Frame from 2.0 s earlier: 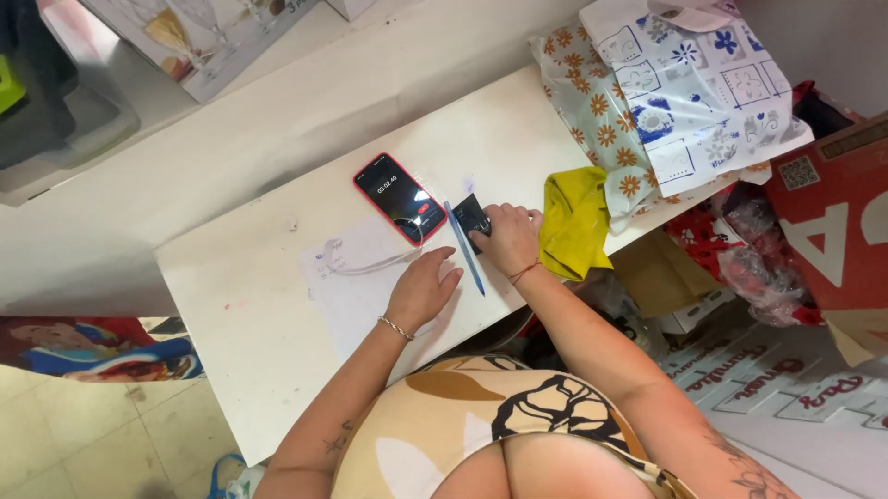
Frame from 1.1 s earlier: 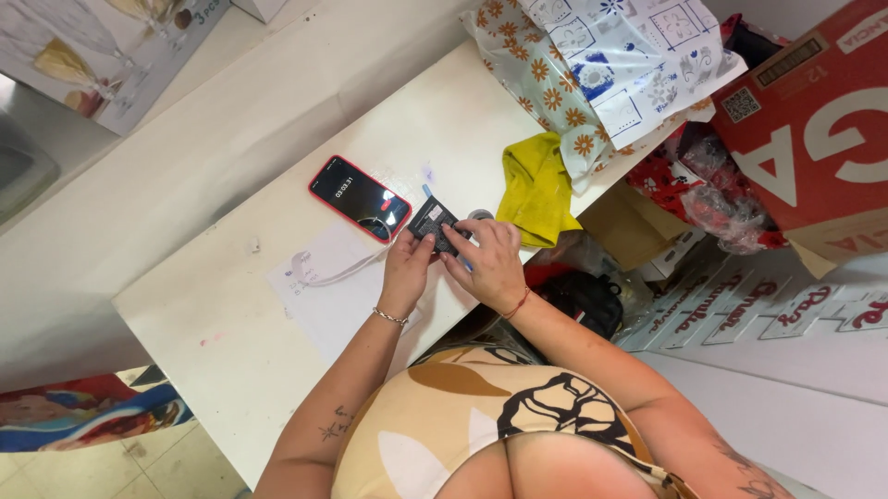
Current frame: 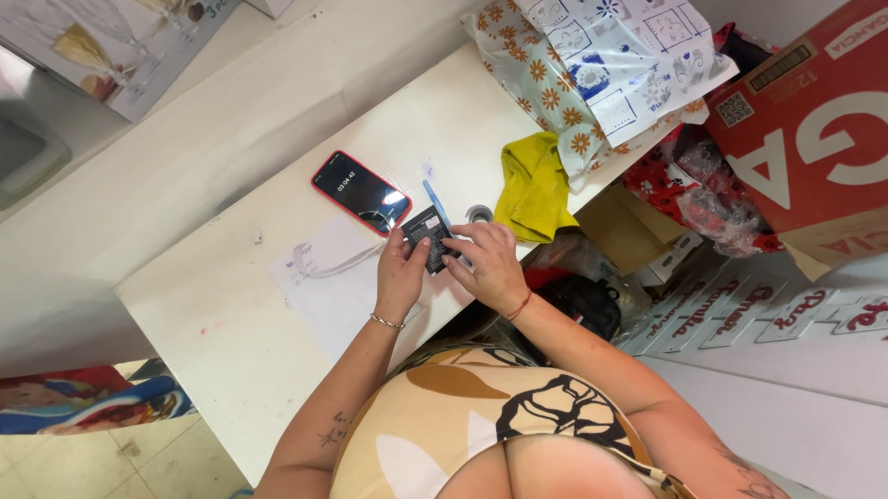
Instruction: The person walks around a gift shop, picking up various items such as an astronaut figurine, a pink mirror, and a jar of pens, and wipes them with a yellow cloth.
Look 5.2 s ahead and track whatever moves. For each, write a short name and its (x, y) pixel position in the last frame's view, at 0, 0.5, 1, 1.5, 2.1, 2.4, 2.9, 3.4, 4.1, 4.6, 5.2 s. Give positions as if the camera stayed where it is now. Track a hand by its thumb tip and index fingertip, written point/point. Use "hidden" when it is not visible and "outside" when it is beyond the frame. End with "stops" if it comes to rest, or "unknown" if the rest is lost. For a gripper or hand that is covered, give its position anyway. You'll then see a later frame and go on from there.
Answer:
small black square packet: (429, 237) (441, 235) (440, 236) (443, 235) (437, 250) (393, 309) outside outside outside outside outside
yellow cloth: (534, 187) (534, 187) (527, 179) (526, 203) (532, 181) (453, 234) (250, 478) outside outside outside outside
left hand: (426, 241)/(419, 223) (433, 239)/(419, 222) (426, 236)/(423, 226) (430, 235)/(424, 225) (425, 253)/(420, 244) (372, 304)/(375, 296) outside outside outside outside outside
right hand: (444, 259)/(443, 242) (456, 248)/(448, 223) (513, 204)/(527, 182) (517, 234)/(536, 200) (551, 199)/(545, 166) (454, 224)/(462, 219) (223, 437)/(265, 442) outside outside outside outside

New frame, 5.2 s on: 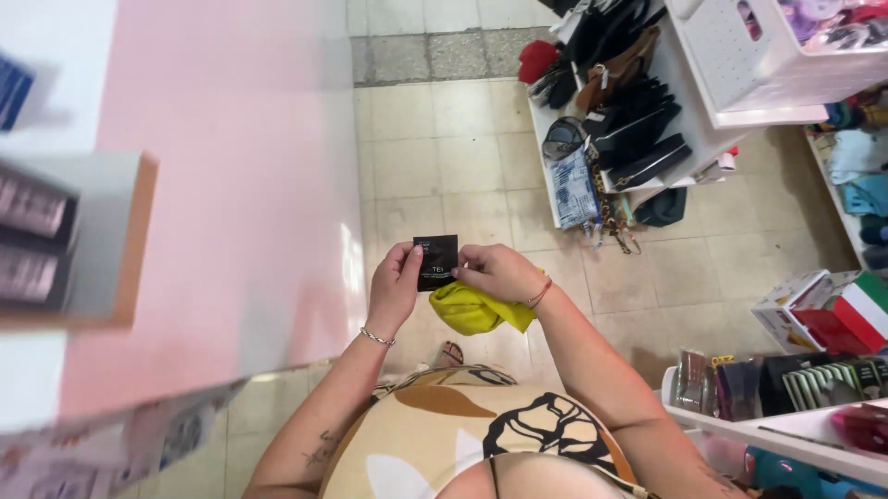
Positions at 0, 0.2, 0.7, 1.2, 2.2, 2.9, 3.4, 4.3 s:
small black square packet: (436, 262) (467, 183) outside outside outside outside outside outside
yellow cloth: (476, 308) (496, 228) (495, 16) outside outside outside outside outside
left hand: (417, 249)/(426, 252) (453, 162)/(461, 168) outside outside outside outside outside outside
right hand: (458, 272)/(457, 272) (486, 192)/(486, 196) outside outside outside outside outside outside

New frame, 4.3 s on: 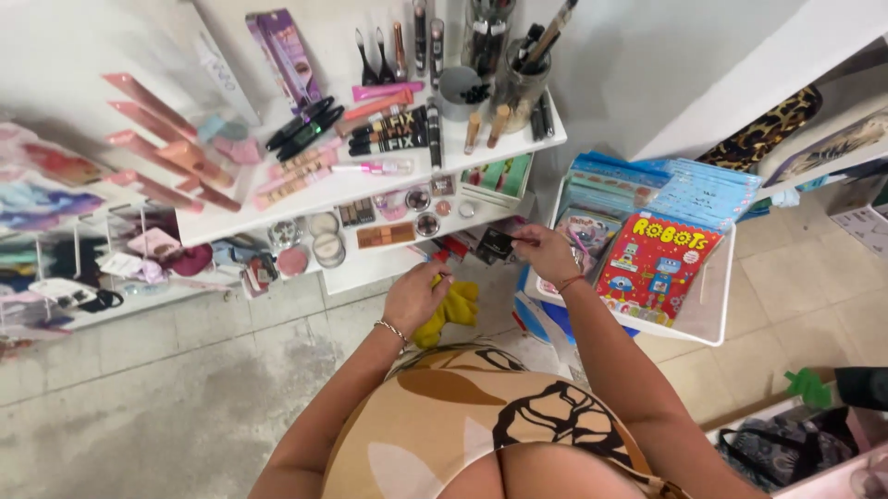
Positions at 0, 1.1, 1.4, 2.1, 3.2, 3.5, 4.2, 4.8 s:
small black square packet: (497, 245) hidden hidden hidden (493, 183) (493, 183) hidden hidden
yellow cloth: (448, 310) (489, 238) (485, 239) (480, 242) (434, 260) (372, 327) outside outside
left hand: (449, 279)/(449, 273) (490, 225)/(486, 219) (484, 228)/(478, 222) (475, 235)/(470, 226) (427, 246)/(417, 239) (367, 299)/(360, 289) outside outside
right hand: (513, 246)/(514, 236) (518, 181)/(517, 180) (512, 173)/(515, 179) (517, 179)/(524, 186) (439, 265)/(428, 232) (378, 341)/(349, 283) outside outside

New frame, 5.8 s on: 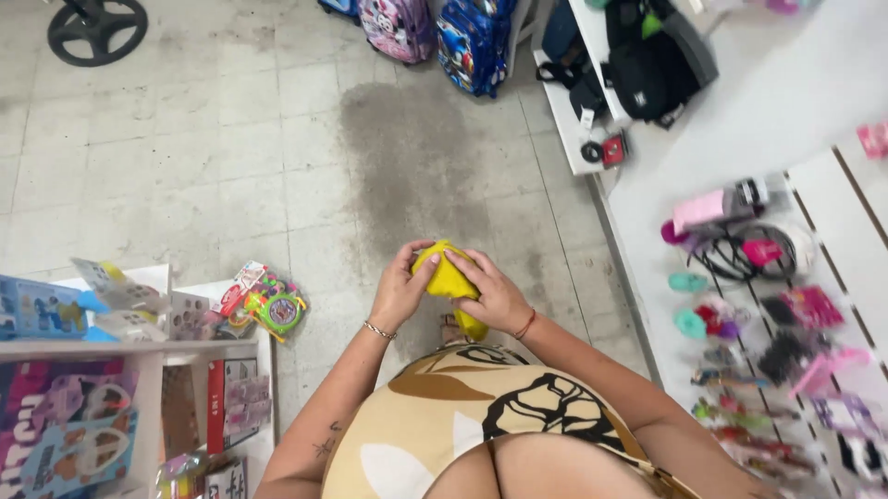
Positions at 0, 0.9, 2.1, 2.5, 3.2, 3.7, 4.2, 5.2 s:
yellow cloth: (451, 279) outside outside outside outside outside outside outside
left hand: (436, 257)/(431, 246) outside outside outside outside outside outside outside
right hand: (452, 301)/(445, 251) outside outside outside outside outside outside outside

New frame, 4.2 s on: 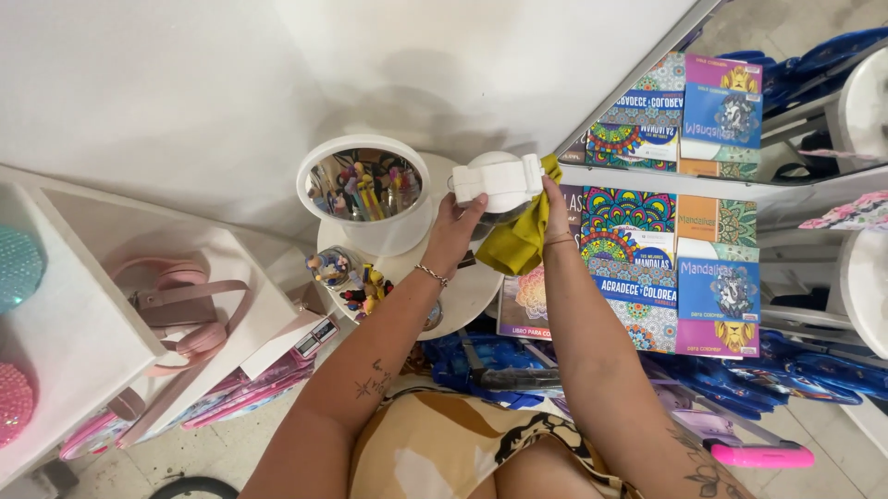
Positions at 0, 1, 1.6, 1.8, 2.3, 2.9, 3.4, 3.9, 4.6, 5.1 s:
yellow cloth: (519, 230) (521, 251) (514, 262) (504, 260) (506, 258) (522, 273) (573, 318) (629, 413) outside outside
white astronaut figurine: (495, 190) (480, 197) (480, 194) (479, 194) (486, 198) (514, 209) (592, 233) (694, 307) (729, 376) (683, 419)
left hand: (489, 188)/(455, 191) (485, 183)/(448, 196) (482, 186)/(447, 195) (482, 186)/(447, 195) (486, 188)/(454, 197) (521, 199)/(483, 199) (624, 245)/(571, 209) (673, 413)/(631, 301) (671, 491)/(683, 378) outside
right hand: (540, 174)/(522, 171) (500, 227)/(522, 204) (488, 225)/(508, 208) (486, 216)/(503, 203) (500, 217)/(510, 206) (518, 234)/(532, 212) (555, 260)/(579, 231) (609, 338)/(629, 308) (650, 451)/(663, 413) outside

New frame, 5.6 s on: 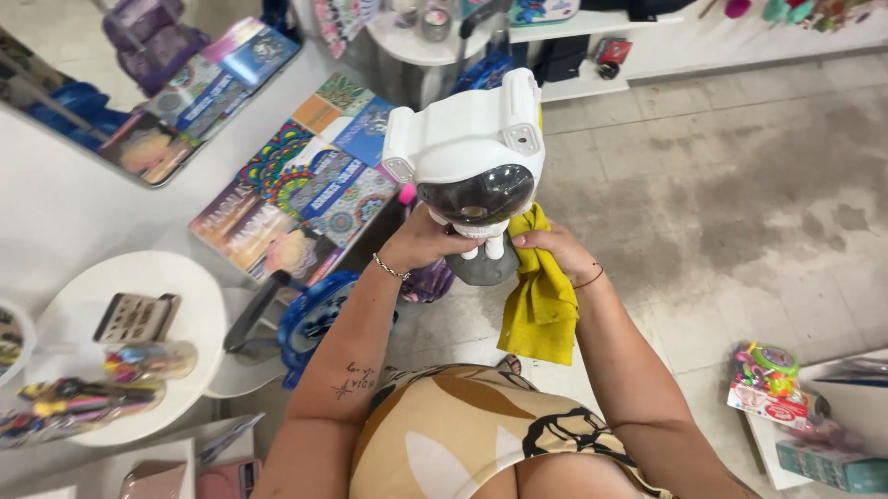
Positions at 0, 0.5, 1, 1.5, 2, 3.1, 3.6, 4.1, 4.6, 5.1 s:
yellow cloth: (538, 294) (736, 273) outside outside outside outside outside outside outside outside
white astronaut figurine: (472, 177) (690, 142) outside outside outside outside outside outside outside outside
left hand: (485, 241)/(487, 207) (686, 206)/(688, 166) (856, 141)/(868, 98) outside outside outside outside outside outside outside
right hand: (509, 246)/(502, 221) (739, 209)/(719, 204) outside outside outside outside outside outside outside outside

